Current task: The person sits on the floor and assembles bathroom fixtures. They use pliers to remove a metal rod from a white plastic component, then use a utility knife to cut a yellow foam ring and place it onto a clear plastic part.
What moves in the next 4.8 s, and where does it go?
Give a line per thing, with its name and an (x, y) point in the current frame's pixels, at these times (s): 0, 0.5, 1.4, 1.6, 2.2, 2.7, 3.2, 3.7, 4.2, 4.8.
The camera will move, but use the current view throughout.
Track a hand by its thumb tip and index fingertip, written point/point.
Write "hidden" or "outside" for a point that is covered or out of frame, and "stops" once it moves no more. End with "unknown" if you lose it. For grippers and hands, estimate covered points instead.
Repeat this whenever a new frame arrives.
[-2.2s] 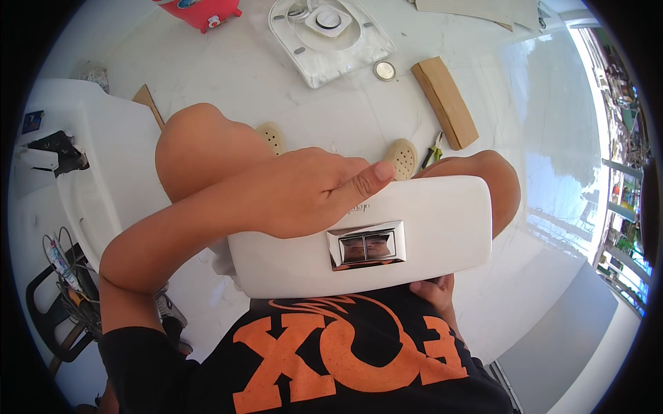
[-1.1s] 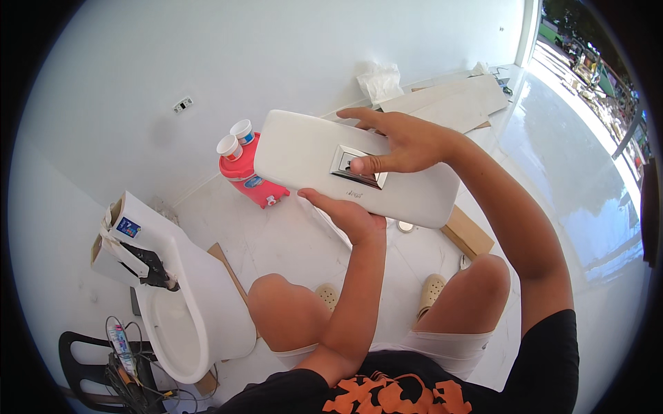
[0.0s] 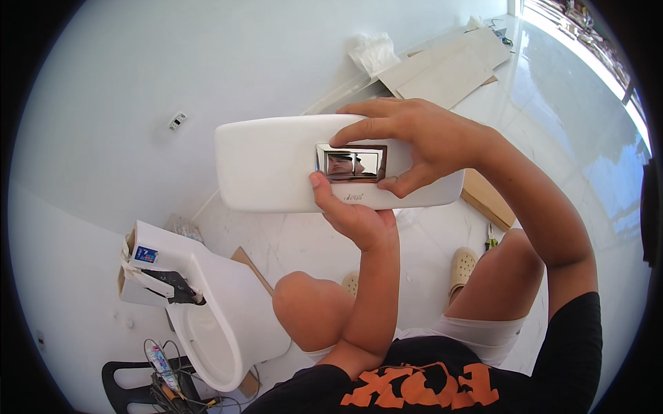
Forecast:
white toilet tank lid with chrome button: (342, 164) (339, 166) (340, 165) (332, 167) (354, 123) (348, 119) (307, 169) (280, 186) (297, 176) (291, 154)
green and black pliers: (491, 239) (491, 239) (491, 239) (491, 239) (491, 239) (491, 239) (491, 239) (491, 239) (478, 236) (400, 128)
left hand: (310, 177)/(321, 151) (308, 183)/(320, 159) (278, 212)/(293, 154) (277, 219)/(284, 157) (305, 111)/(335, 104) (341, 105)/(343, 115) (277, 151)/(309, 157) (264, 163)/(288, 160) (279, 167)/(299, 158) (301, 156)/(298, 146)
right hand: (392, 184)/(335, 139) (387, 186)/(336, 145) (381, 126)/(347, 91) (401, 105)/(391, 117) (383, 144)/(383, 116) (452, 111)/(443, 100) (508, 224)/(513, 220) (499, 259)/(500, 259) (479, 250)/(487, 245) (401, 138)/(393, 136)

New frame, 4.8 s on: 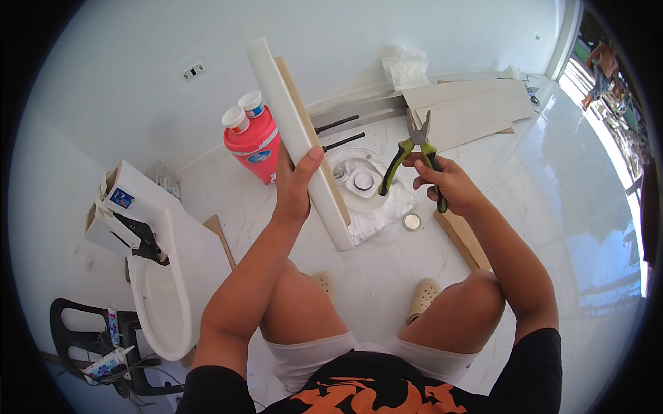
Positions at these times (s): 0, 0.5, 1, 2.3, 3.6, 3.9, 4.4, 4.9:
white toilet tank lid with chrome button: (302, 143) (275, 144) (275, 137) (286, 138) (293, 141) (301, 138) (377, 150) (391, 154)
green and black pliers: (418, 153) (397, 136) (360, 165) (357, 156) (357, 154) (364, 151) (428, 182) (437, 201)
left hand: (313, 148)/(311, 136) (286, 154)/(288, 137) (307, 162)/(278, 125) (310, 154)/(291, 126) (314, 147)/(294, 122) (322, 142)/(303, 123) (399, 165)/(376, 134) (420, 174)/(380, 133)
right hand: (414, 163)/(406, 157) (385, 140)/(373, 128) (353, 182)/(356, 169) (349, 167)/(356, 164) (339, 169)/(351, 165) (346, 166)/(358, 161) (406, 189)/(417, 186) (418, 202)/(418, 207)

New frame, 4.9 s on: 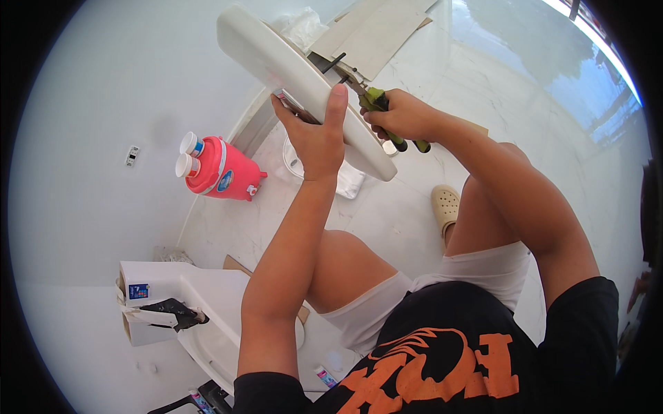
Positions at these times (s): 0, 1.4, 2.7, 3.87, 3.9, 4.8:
white toilet tank lid with chrome button: (306, 91) (296, 96) (291, 97) (289, 116) (290, 116) (291, 110)
green and black pliers: (374, 100) (365, 103) (367, 106) (347, 99) (347, 99) (346, 93)
left hand: (336, 87)/(289, 84) (332, 100)/(271, 94) (328, 103)/(273, 89) (300, 110)/(291, 104) stops
right hand: (364, 116)/(370, 122) (353, 118)/(361, 130) (350, 123)/(371, 134) (350, 120)/(345, 107) (350, 119)/(345, 104) (348, 111)/(344, 99)

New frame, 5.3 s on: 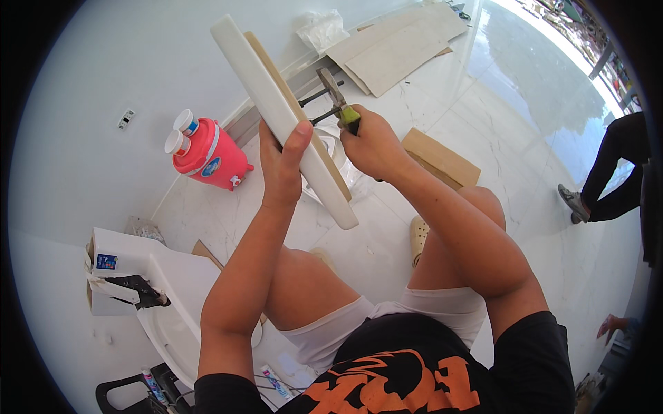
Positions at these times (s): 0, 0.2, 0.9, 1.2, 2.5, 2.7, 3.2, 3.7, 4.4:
white toilet tank lid with chrome button: (287, 120) (287, 120) (287, 122) (285, 122) (261, 137) (260, 140) (269, 143) (274, 150) (286, 136)
green and black pliers: (348, 115) (348, 115) (347, 114) (346, 111) (454, 121) (443, 198) (444, 214) stops
left hand: (300, 123)/(293, 112) (301, 122)/(293, 112) (300, 125)/(295, 115) (298, 122)/(292, 111) (267, 141)/(270, 127) (270, 148)/(271, 134) (266, 148)/(289, 135) (239, 157)/(302, 134) (284, 122)/(283, 121)
right hand: (342, 128)/(343, 123) (341, 126)/(343, 123) (331, 126)/(345, 126) (324, 121)/(338, 110) (442, 124)/(447, 125) (445, 210)/(451, 207) (411, 121)/(410, 117) (319, 121)/(309, 122) (338, 137)/(339, 134)

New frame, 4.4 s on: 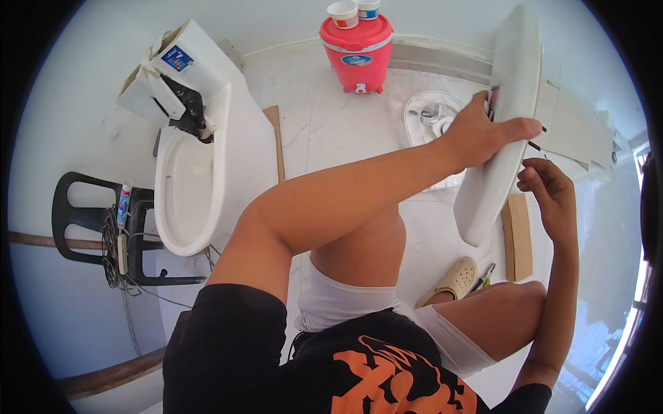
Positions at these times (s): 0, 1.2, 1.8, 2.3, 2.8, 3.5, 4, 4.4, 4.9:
white toilet tank lid with chrome button: (502, 126) (403, 104) (401, 103) (455, 118) (501, 115) (525, 210) (512, 240) stops
folded brown cardboard piece: (517, 237) (516, 235) (503, 240) (495, 243) stops
left hand: (533, 129)/(497, 107) (434, 80)/(433, 96) (439, 87)/(432, 102) (487, 113)/(474, 123) (542, 137)/(500, 100) (473, 99)/(448, 82) (453, 94)/(433, 80) (469, 115)/(441, 89) (405, 170)/(398, 162)
right hand: (527, 170)/(522, 164) (513, 245)/(522, 243) (507, 227)/(519, 227) (495, 212)/(486, 199) (515, 159)/(501, 117) (519, 233)/(548, 208) (503, 260)/(528, 239) (497, 258)/(525, 239) (511, 264)/(517, 261)

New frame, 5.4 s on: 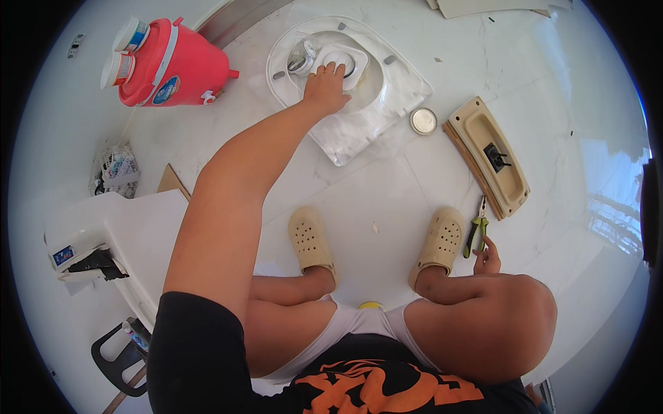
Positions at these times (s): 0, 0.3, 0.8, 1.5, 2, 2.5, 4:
yellow ring in clear plastic tray: (339, 65) (339, 64) (334, 51) outside (361, 87) (373, 97) (294, 90)
left hand: (346, 95)/(340, 71) (348, 93)/(346, 83) (337, 56)/(331, 51) outside (255, 23)/(304, 30) (242, 20)/(274, 23) (322, 66)/(261, 9)
right hand: (482, 250)/(484, 238) (476, 239)/(479, 232) (482, 244)/(479, 230) (335, 33)/outside (350, 103)/(365, 22) (403, 37)/outside (402, 54)/outside

